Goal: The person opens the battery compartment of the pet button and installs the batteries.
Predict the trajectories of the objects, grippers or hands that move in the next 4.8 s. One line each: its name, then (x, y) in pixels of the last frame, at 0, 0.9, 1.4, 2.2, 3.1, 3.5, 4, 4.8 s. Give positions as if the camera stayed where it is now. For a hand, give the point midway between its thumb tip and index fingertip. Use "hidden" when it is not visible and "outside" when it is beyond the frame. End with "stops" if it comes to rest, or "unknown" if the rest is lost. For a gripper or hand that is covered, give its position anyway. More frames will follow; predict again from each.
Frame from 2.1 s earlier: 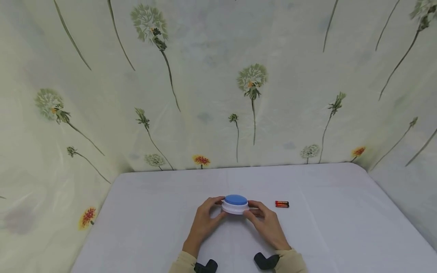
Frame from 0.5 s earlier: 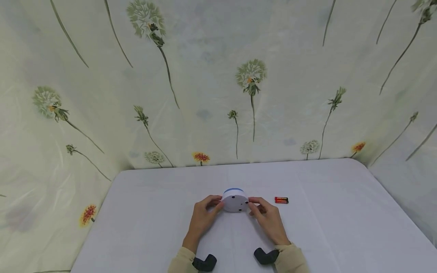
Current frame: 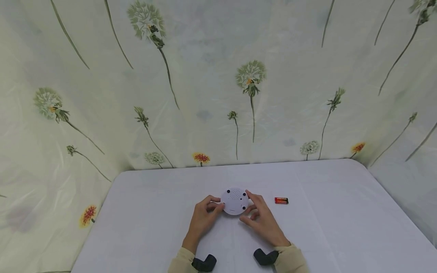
right hand: (250, 202) (249, 204) (248, 205) (248, 206) (246, 209) (244, 209) (242, 208) (242, 205)

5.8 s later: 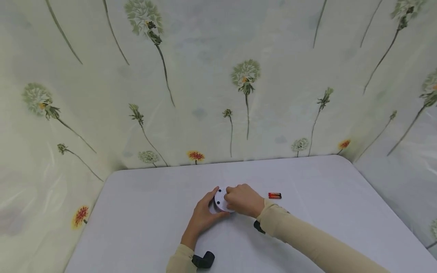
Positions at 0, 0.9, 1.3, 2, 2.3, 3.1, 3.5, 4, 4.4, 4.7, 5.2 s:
white battery cover: (227, 204) (225, 204) (224, 204) (225, 204) (225, 203) (225, 203) (226, 204) (226, 204) (227, 205) (231, 206) (244, 208)
right hand: (236, 201) (235, 203) (236, 203) (235, 205) (236, 204) (237, 200) (237, 200) (238, 202) (239, 204) (243, 205) (254, 207)

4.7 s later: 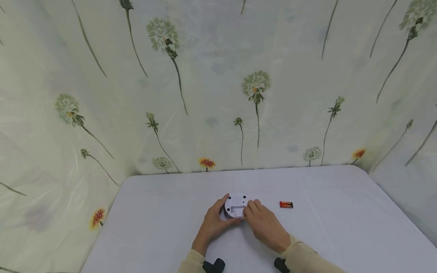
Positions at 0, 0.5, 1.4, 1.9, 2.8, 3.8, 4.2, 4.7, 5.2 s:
white battery cover: (241, 213) (254, 216) (275, 221) (283, 226) (288, 229) stops
right hand: (253, 212) (264, 214) (286, 220) (294, 225) (298, 229) (295, 205) stops

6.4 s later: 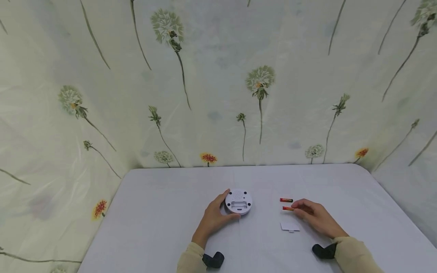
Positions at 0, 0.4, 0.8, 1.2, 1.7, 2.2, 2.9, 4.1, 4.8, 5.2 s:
red and black battery: (289, 209) (282, 208) (276, 207) (270, 206) (263, 204) (253, 204) (247, 203) (241, 203) stops
right hand: (298, 205) (293, 205) (287, 203) (281, 203) (274, 202) (264, 201) (256, 199) (252, 199) stops

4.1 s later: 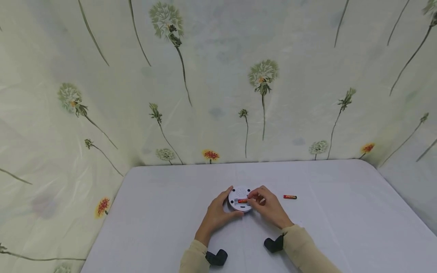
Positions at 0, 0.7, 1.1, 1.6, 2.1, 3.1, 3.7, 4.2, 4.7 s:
right hand: (255, 197) (254, 198) (254, 197) (256, 193) (254, 195) (254, 195) (253, 195) (254, 195) (285, 187)

